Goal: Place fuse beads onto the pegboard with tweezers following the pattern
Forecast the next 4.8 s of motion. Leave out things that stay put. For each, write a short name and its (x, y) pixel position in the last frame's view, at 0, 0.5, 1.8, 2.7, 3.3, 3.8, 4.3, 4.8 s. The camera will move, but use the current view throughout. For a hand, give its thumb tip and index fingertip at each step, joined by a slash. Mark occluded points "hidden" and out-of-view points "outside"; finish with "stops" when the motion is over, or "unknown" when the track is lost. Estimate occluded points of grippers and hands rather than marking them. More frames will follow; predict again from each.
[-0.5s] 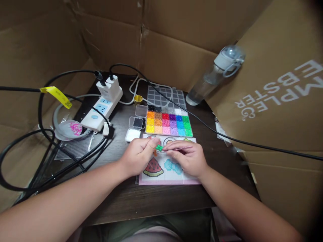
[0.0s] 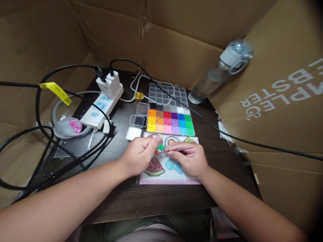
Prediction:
pink tweezers: (175, 150) (176, 145) hidden (175, 151) (177, 114) (168, 109) (176, 118) (174, 151)
right hand: (168, 151)/(165, 152) (173, 143)/(170, 145) unknown

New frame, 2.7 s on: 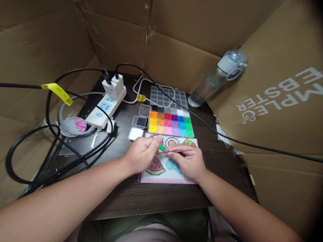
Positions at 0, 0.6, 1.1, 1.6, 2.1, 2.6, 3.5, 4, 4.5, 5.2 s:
pink tweezers: (176, 151) (178, 116) (169, 111) (177, 119) (174, 150) (174, 150) (178, 113) (169, 110) (171, 124) (174, 148)
left hand: (162, 138)/(150, 153) (161, 137)/(155, 155) (161, 137)/(155, 155) (162, 137)/(154, 154) (162, 137)/(151, 154) (162, 137)/(150, 154) (162, 137)/(152, 154) (162, 138)/(159, 154) (162, 138)/(164, 148) (159, 134)/(154, 148)
right hand: (168, 152)/(166, 152) (170, 116)/(168, 118) (162, 108)/(161, 111) (171, 119)/(169, 121) (169, 151)/(166, 150) (169, 151)/(166, 150) (170, 114)/(167, 116) (164, 108)/(162, 111) unknown

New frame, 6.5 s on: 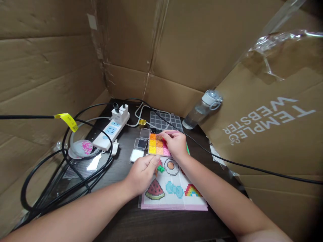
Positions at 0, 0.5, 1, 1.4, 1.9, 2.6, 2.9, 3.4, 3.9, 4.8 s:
pink tweezers: (167, 134) (168, 133) (180, 136) (172, 135) (169, 134) (168, 134) (169, 134) (167, 135) (166, 135) (183, 135)
right hand: (161, 133)/(159, 135) (164, 131)/(163, 133) (170, 134)/(167, 136) (163, 134)/(160, 135) (162, 134)/(161, 135) (162, 134)/(160, 135) (163, 135)/(161, 136) (162, 135)/(160, 136) (162, 133)/(160, 134) (173, 134)/(173, 136)

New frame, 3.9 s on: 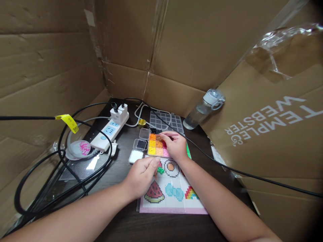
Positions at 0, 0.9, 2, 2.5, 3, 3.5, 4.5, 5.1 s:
pink tweezers: (167, 136) (184, 136) (183, 136) (170, 134) (183, 150) (175, 174) (174, 175) (175, 140)
right hand: (162, 134)/(160, 135) (173, 135)/(173, 136) (172, 133)/(173, 134) (161, 133)/(159, 135) (180, 148)/(181, 150) (166, 175)/(164, 174) (167, 176)/(164, 176) (168, 140)/(166, 142)

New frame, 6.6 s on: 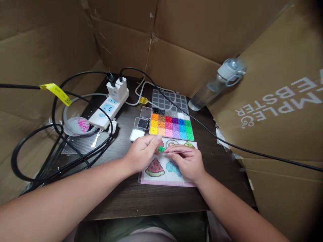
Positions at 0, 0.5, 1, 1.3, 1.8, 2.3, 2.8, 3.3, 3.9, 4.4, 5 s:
pink tweezers: (175, 153) (175, 152) (175, 152) (175, 152) (181, 141) (170, 113) (177, 128) (175, 150) (174, 151) (177, 116) (173, 113)
right hand: (168, 153)/(165, 153) (168, 153)/(166, 153) (167, 153)/(165, 153) (167, 153)/(165, 153) (175, 139)/(172, 140) (164, 110)/(163, 112) (170, 128)/(169, 129) (167, 151)/(164, 152) (167, 151)/(165, 152) (170, 116)/(167, 117) (168, 110)/(167, 113)

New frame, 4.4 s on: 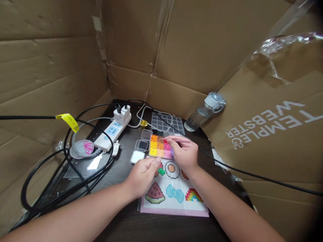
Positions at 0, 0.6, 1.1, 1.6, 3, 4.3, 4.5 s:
pink tweezers: (175, 140) (171, 136) (168, 137) (167, 139) (167, 140) (172, 136) (177, 143)
right hand: (169, 140)/(166, 141) (167, 133)/(166, 136) (165, 135)/(163, 137) (161, 138)/(160, 140) (160, 139)/(159, 140) (166, 134)/(165, 136) (171, 143)/(170, 146)

